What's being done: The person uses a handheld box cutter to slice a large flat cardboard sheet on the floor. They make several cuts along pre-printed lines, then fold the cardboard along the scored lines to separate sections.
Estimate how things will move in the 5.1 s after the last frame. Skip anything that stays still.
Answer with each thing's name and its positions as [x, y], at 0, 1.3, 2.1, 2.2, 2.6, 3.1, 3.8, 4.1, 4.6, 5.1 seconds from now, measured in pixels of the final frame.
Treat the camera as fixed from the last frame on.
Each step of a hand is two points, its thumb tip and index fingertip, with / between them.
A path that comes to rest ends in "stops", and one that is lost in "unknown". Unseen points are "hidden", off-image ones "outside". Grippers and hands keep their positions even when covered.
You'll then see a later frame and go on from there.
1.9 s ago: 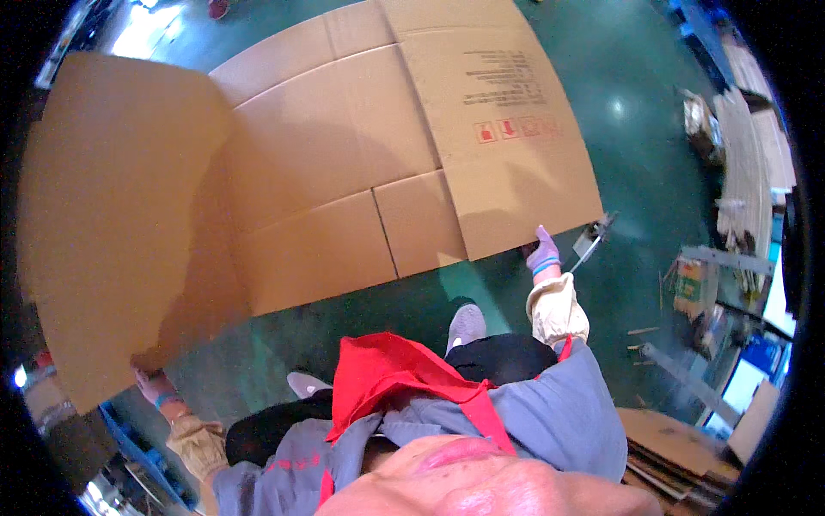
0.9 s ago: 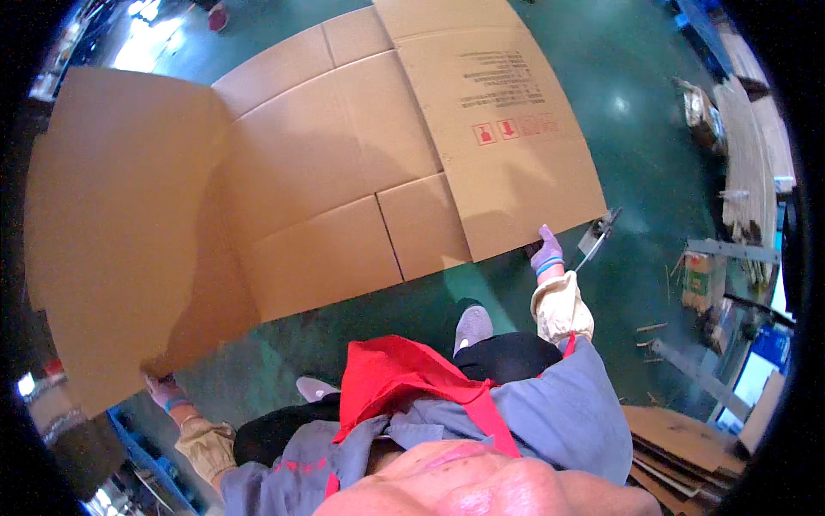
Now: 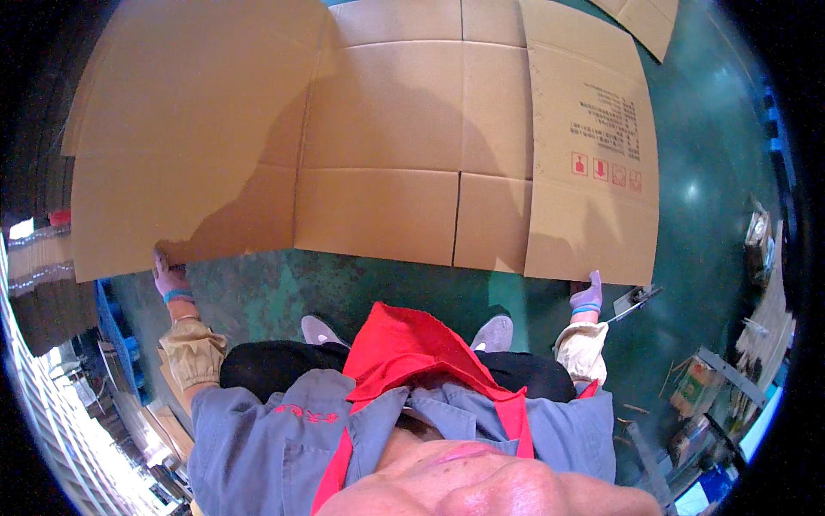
large flat brown cardboard box sheet: [419, 106] [411, 115] [389, 119] [389, 118] [391, 117] [391, 119] [388, 119] [399, 110] [415, 112] [408, 107]
left hand: [167, 253]/[162, 245] [178, 246]/[173, 240] [172, 243]/[176, 242] [170, 245]/[175, 244] [171, 246]/[172, 243] [172, 250]/[174, 247] [173, 249]/[173, 247] [172, 253]/[177, 250] [177, 256]/[166, 247] [148, 277]/[140, 268]
right hand: [596, 271]/[593, 268] [608, 274]/[601, 268] [616, 274]/[638, 268] [619, 271]/[637, 265] [630, 266]/[630, 260] [627, 266]/[625, 261] [622, 266]/[617, 260] [626, 260]/[615, 249] [626, 268]/[620, 257] [609, 264]/[604, 257]

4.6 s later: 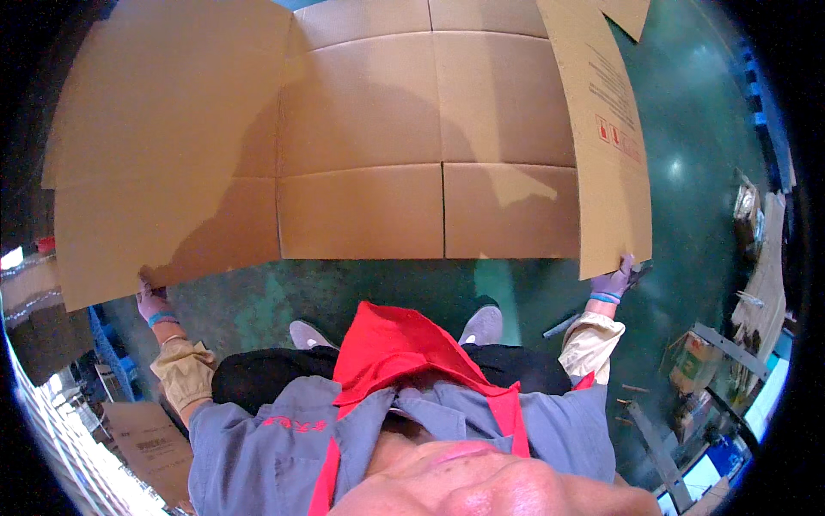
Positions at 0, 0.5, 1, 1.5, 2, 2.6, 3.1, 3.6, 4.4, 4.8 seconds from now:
large flat brown cardboard box sheet: [400, 99] [384, 100] [379, 97] [381, 100] [374, 101] [372, 100] [374, 103] [387, 98] [387, 102] [385, 108]
left hand: [151, 282]/[139, 274] [124, 308]/[115, 299] [117, 335]/[116, 329] [125, 327]/[125, 324] [127, 334]/[124, 329] [120, 321]/[117, 317] [135, 327]/[125, 321] [128, 330]/[132, 325] [134, 338]/[134, 331] [146, 341]/[151, 330]
right hand: [627, 253]/[619, 241] [610, 250]/[603, 242] [594, 253]/[588, 249] [598, 253]/[589, 249] [598, 251]/[589, 246] [592, 254]/[587, 250] [598, 253]/[591, 248] [715, 270]/[704, 242] [454, 197]/[452, 161] [440, 209]/[436, 168]

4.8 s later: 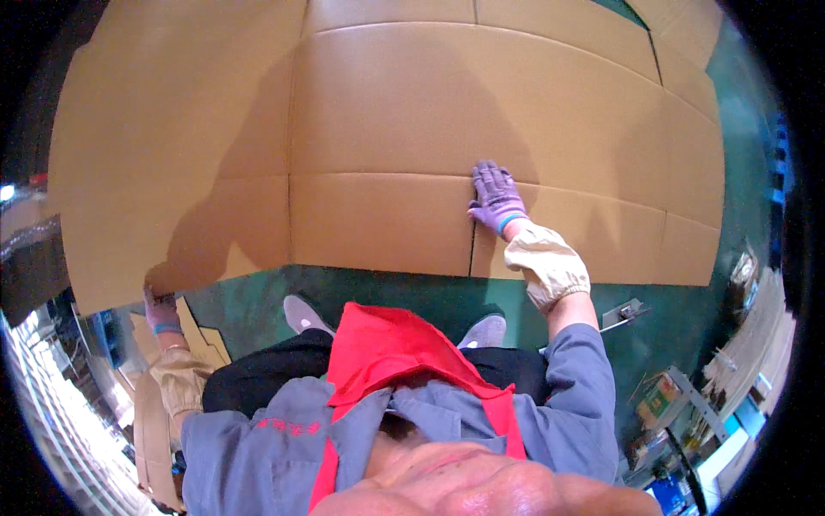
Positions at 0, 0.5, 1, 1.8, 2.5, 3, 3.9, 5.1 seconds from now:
large flat brown cardboard box sheet: [436, 94] [432, 96] [421, 103] stops
left hand: [147, 286]/[153, 275] [156, 278]/[158, 274] [161, 302]/[164, 301] [217, 285]/[214, 276] [208, 297]/[207, 287] [207, 292]/[208, 282] [211, 286]/[211, 278] [216, 290]/[214, 277]

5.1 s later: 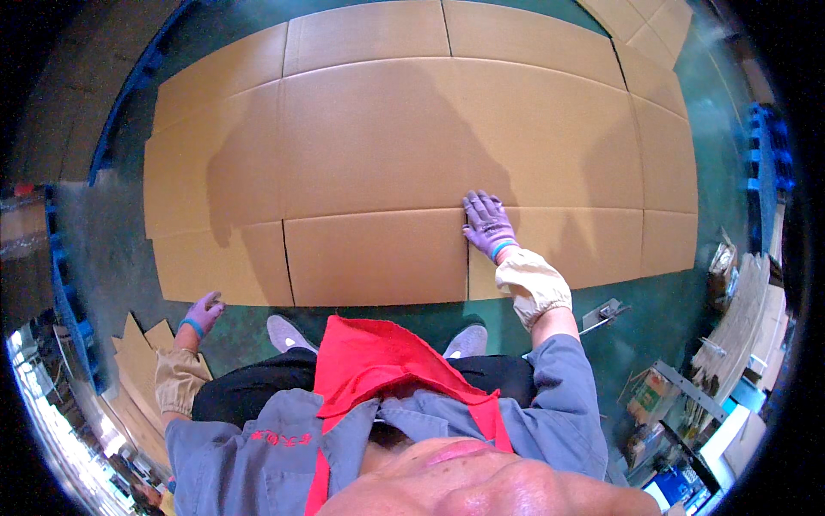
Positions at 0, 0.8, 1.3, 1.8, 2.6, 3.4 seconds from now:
left hand: [222, 307]/[218, 294] [217, 305]/[215, 294] [223, 314]/[216, 303] [253, 330]/[247, 320] [251, 307]/[244, 294] [254, 311]/[248, 298]
right hand: [467, 229]/[467, 199] [462, 229]/[462, 199] [458, 224]/[457, 197] [484, 217]/[481, 190] unknown

